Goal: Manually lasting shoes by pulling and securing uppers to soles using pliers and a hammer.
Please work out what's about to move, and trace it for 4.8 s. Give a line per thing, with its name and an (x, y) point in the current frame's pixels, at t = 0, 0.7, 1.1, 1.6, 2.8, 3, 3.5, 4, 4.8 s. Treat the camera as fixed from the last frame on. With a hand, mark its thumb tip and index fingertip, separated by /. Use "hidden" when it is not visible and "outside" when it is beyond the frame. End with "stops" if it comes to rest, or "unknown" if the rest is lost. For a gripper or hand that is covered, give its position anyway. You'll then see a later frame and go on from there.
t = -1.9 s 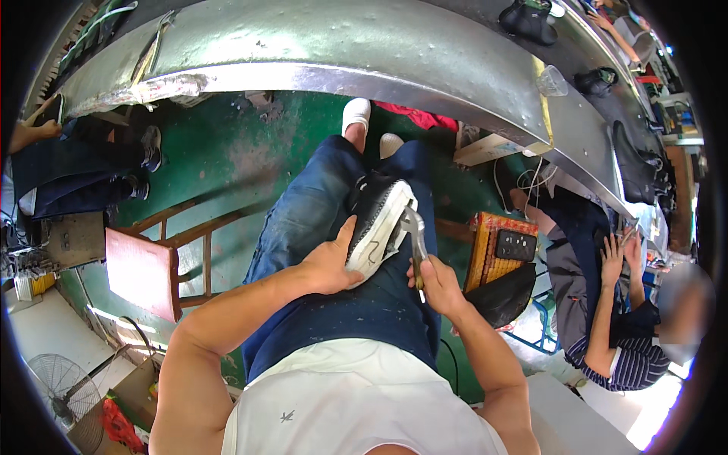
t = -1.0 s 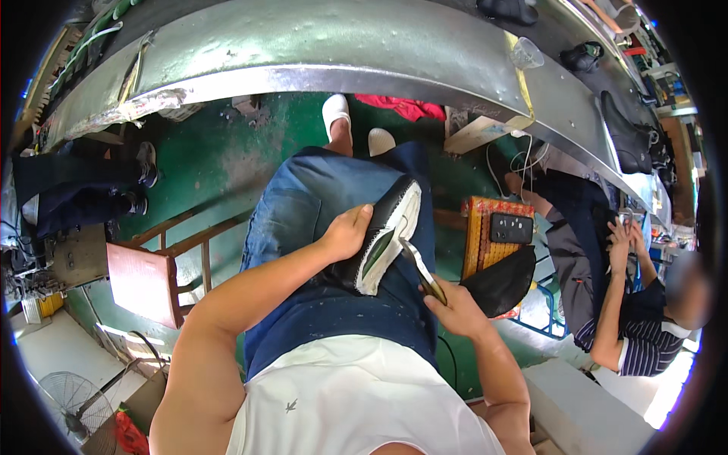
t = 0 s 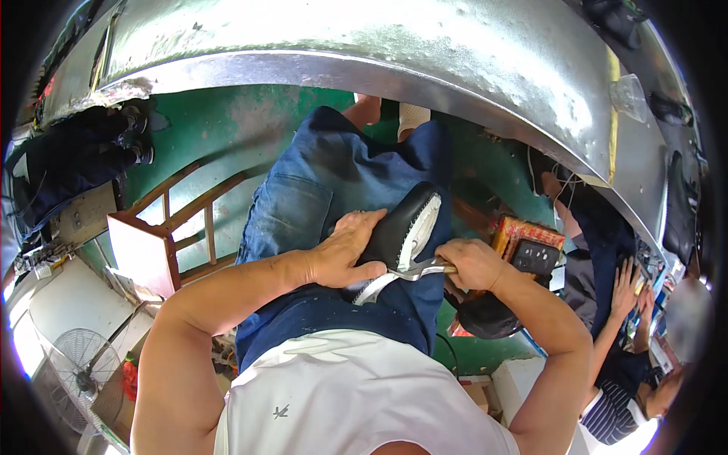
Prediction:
metal lasting pliers: (425, 268) (437, 272) (417, 258) (443, 241) (399, 286) (395, 281) (399, 299) (414, 291) (488, 252)
black ankle boot on last: (398, 239) (401, 250) (396, 241) (400, 249) (391, 241) (394, 242) (406, 248) (404, 246) (384, 232)
left hand: (381, 261)/(380, 210) (396, 266)/(398, 200) (386, 246)/(406, 212) (396, 252)/(421, 224) (398, 249)/(403, 196) (399, 249)/(403, 195) (389, 268)/(388, 211) (381, 276)/(380, 213) (407, 211)/(396, 188)
right hand: (447, 272)/(439, 256) (452, 285)/(460, 260) (402, 277)/(399, 277) (449, 255)/(435, 259) (407, 308)/(413, 288) (410, 306)/(419, 289) (408, 325)/(415, 315) (413, 310)/(416, 299) (472, 280)/(472, 267)

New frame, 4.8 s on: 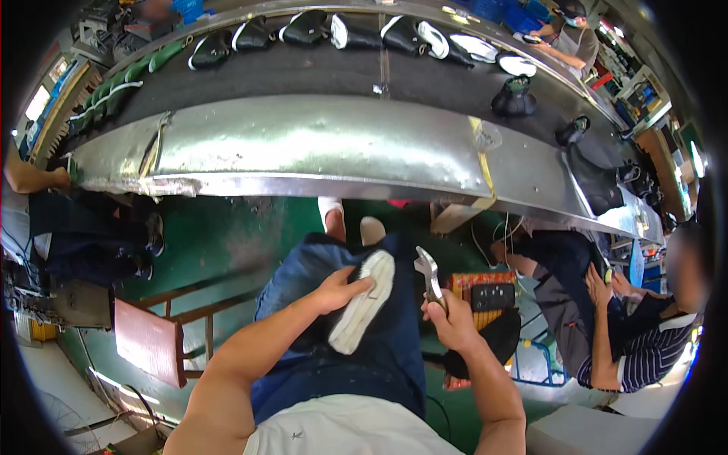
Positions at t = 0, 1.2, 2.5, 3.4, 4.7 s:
metal lasting pliers: (432, 282) (388, 98) (396, 79) (405, 65) (368, 315)
black ankle boot on last: (358, 301) (278, 52) stops
black ankle boot on last: (355, 34) (362, 36) (352, 44) (313, 113) (336, 315)
left hand: (370, 278)/(361, 272) (351, 37)/(337, 45) (327, 41)/(331, 44) (293, 152)/(288, 100) (335, 283)/(339, 257)
right hand: (428, 303)/(427, 300) (398, 110)/(407, 100) (394, 89)/(406, 88) (397, 78)/(408, 78) (366, 338)/(364, 337)

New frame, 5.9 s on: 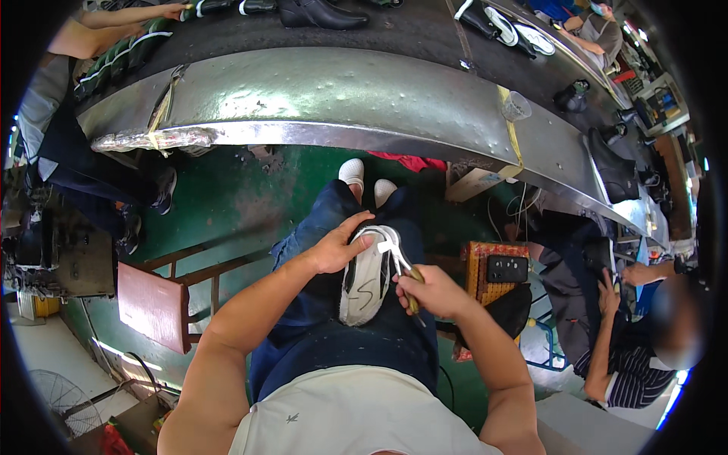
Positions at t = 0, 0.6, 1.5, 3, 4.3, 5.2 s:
metal lasting pliers: (403, 270) (405, 269) (434, 281) (406, 272) (407, 266) (393, 257)
black ankle boot on last: (367, 274) (371, 275) (381, 238) (388, 267) (380, 254) (382, 257)
left hand: (370, 240)/(372, 218) (382, 235)/(383, 216) (353, 260)/(377, 206) (368, 256)/(374, 247) (374, 260)/(379, 229) (378, 265)/(352, 229)
right hand: (399, 283)/(396, 289) (402, 293)/(407, 290) (430, 284)/(422, 288) (425, 293)/(437, 287) (410, 275)/(403, 285) (397, 275)/(406, 275)

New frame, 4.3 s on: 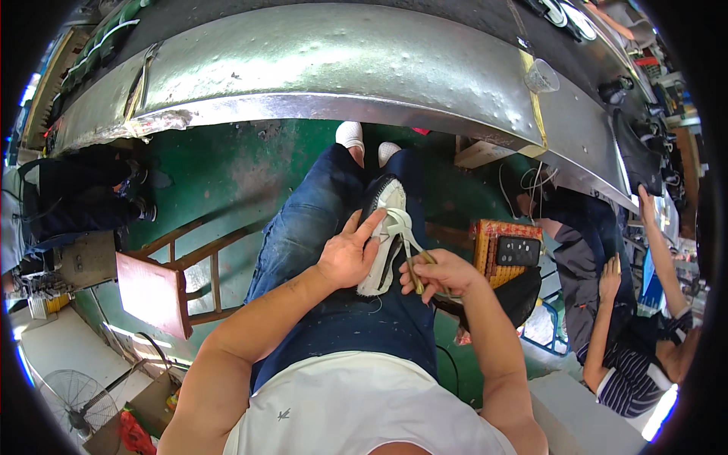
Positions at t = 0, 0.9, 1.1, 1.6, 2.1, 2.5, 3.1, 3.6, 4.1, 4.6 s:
metal lasting pliers: (411, 248) (395, 237) (396, 242) (423, 255) (451, 219) (445, 224) (400, 272) (378, 272) (395, 262) (412, 247)
black ankle boot on last: (381, 235) (383, 236) (380, 237) (375, 231) (381, 266) (382, 246) (387, 249) (369, 234) (375, 237) (381, 237)
left hand: (374, 242)/(380, 207) (379, 245)/(351, 205) (378, 270)/(356, 211) (387, 187)/(384, 194) (348, 306)/(360, 246) (376, 284)/(349, 236) (375, 289)/(354, 236) (336, 228)/(341, 222) (356, 239)/(348, 218) (372, 259)/(382, 229)
right hand: (414, 259)/(406, 269) (399, 260)/(409, 257) (404, 264)/(413, 261) (424, 264)/(412, 278) (442, 225)/(433, 229) (432, 252)/(429, 247) (421, 295)/(425, 279) (381, 294)/(388, 281) (410, 285)/(414, 262) (421, 271)/(427, 261)

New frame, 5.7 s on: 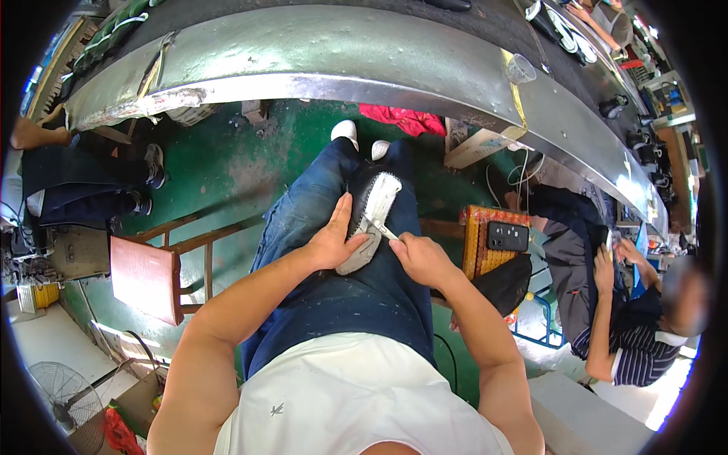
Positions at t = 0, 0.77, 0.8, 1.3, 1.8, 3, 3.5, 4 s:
metal lasting pliers: (387, 232) (397, 282) stops
black ankle boot on last: (370, 216) (364, 209) (363, 210) (329, 238) (334, 190) outside outside outside
left hand: (364, 238)/(344, 194) (355, 241)/(340, 175) (354, 243)/(339, 177) (334, 272)/(313, 226) (319, 252)/(317, 182) (308, 0)/outside outside (313, 51)/(312, 23)
right hand: (394, 242)/(400, 245) (370, 249)/(382, 207) (369, 250)/(380, 208) (362, 279)/(356, 249) (361, 227)/(360, 204) (475, 82)/(470, 73) (489, 10)/(490, 13) outside

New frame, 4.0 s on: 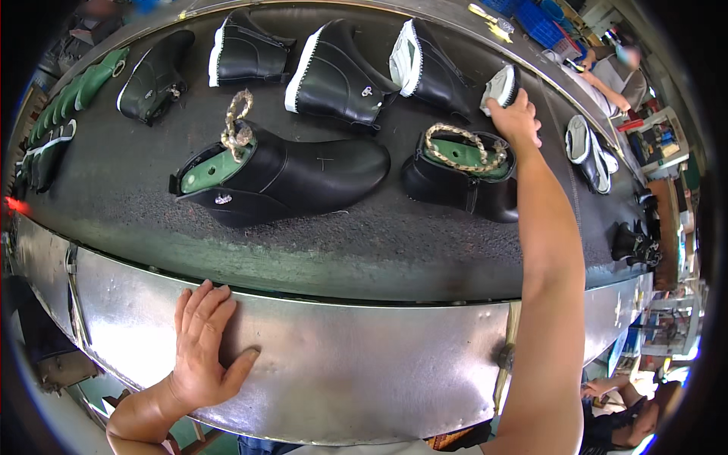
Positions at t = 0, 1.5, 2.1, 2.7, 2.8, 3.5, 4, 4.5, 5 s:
metal lasting pliers: (369, 433) (369, 433) (369, 433) (401, 424) (385, 420) (327, 402) (322, 396) (352, 439) (372, 382)
black ankle boot on last: (502, 90) outside outside outside outside outside outside outside outside
left hand: (244, 354)/(228, 305) outside outside/(361, 446) outside/(300, 447) outside/(276, 445) outside/(260, 437) outside/(261, 435) outside outside
right hand: (490, 101)/(524, 91) outside outside/(369, 454) outside outside outside outside/(313, 454) outside outside/(339, 450)

